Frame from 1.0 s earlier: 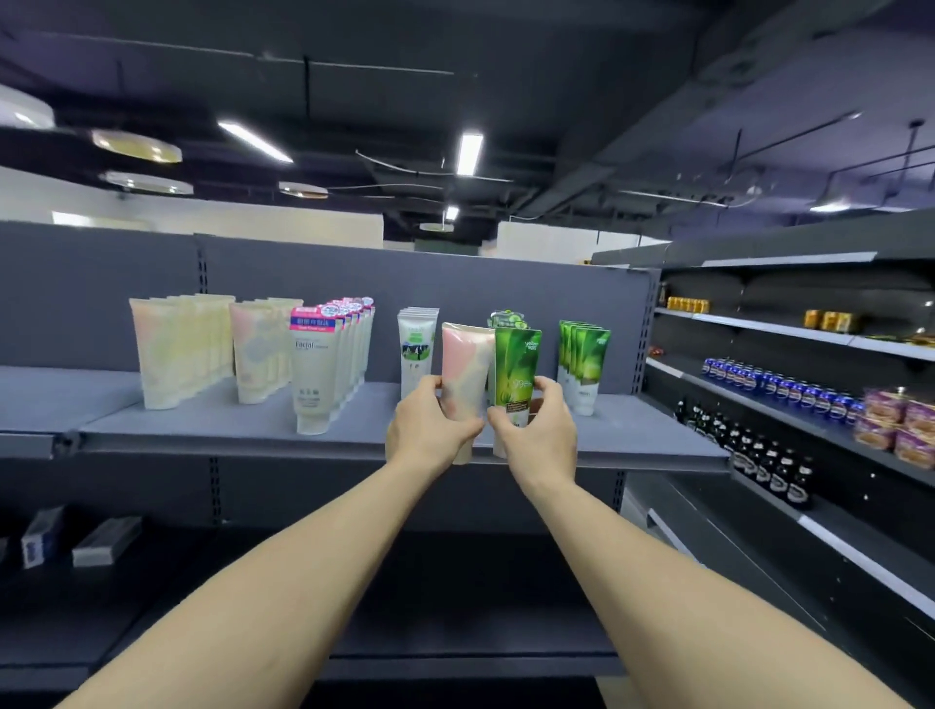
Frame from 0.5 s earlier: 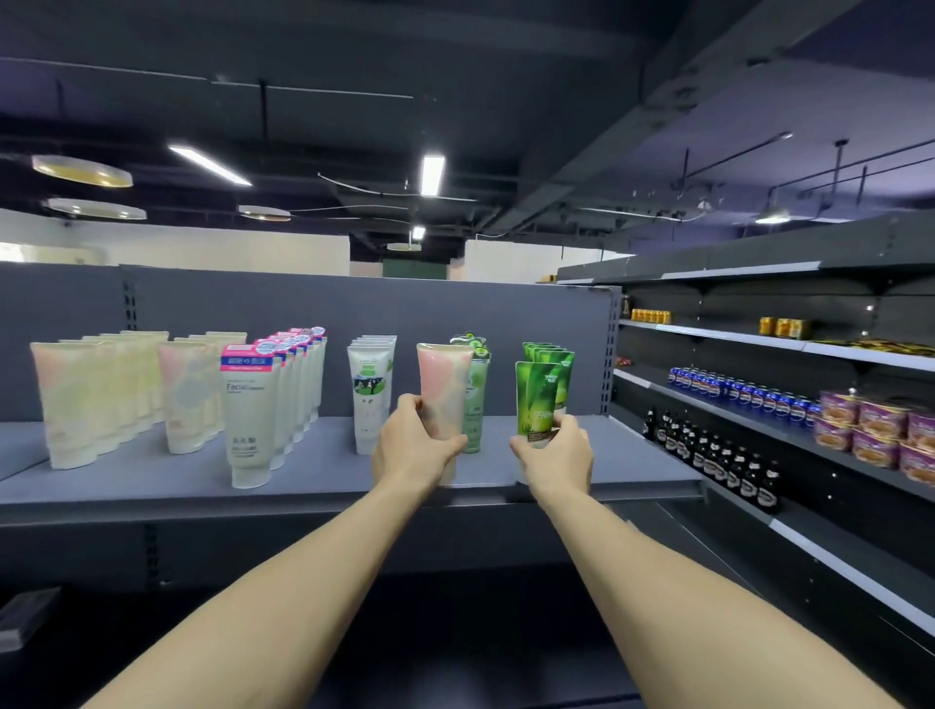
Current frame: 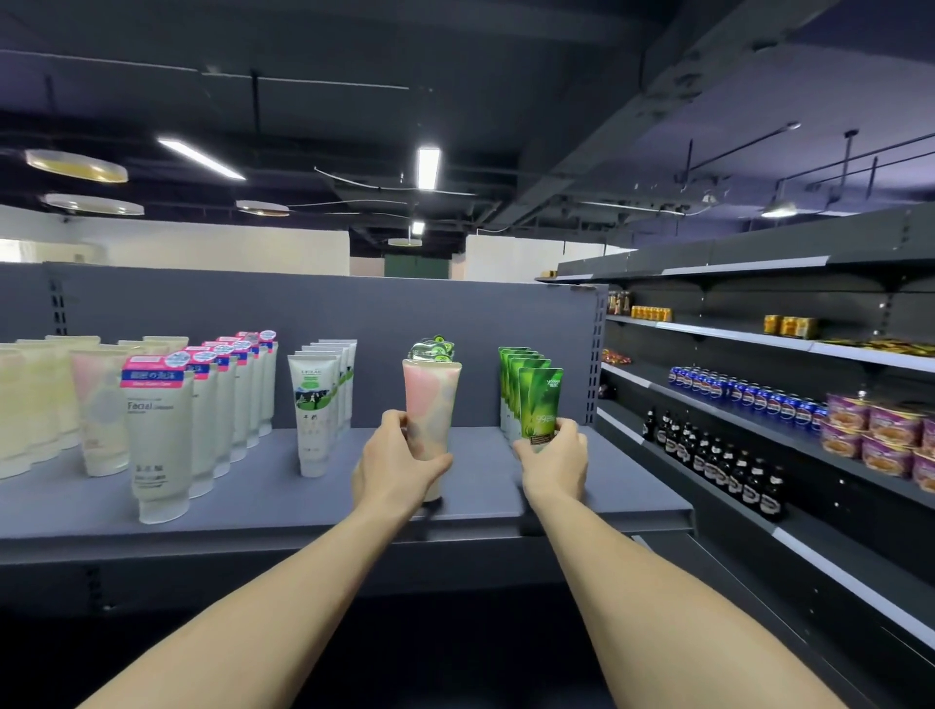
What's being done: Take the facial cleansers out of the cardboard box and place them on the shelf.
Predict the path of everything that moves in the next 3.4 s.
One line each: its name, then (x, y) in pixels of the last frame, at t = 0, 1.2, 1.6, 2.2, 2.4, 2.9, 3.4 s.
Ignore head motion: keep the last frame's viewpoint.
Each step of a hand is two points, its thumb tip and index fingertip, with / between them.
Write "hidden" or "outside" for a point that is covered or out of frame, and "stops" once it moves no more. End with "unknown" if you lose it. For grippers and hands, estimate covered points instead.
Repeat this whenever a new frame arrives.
pink and beige facial cleanser tube: (430, 421) (386, 437) (231, 449) outside outside (49, 412) (73, 410)
left hand: (450, 457)/(413, 426) (412, 477)/(362, 437) (243, 517)/(202, 461) outside outside (64, 451)/(32, 420) (86, 453)/(55, 419)
right hand: (525, 438)/(548, 425) (481, 465)/(491, 458) (307, 510)/(322, 499) outside outside (123, 404)/(150, 411) (131, 447)/(164, 435)

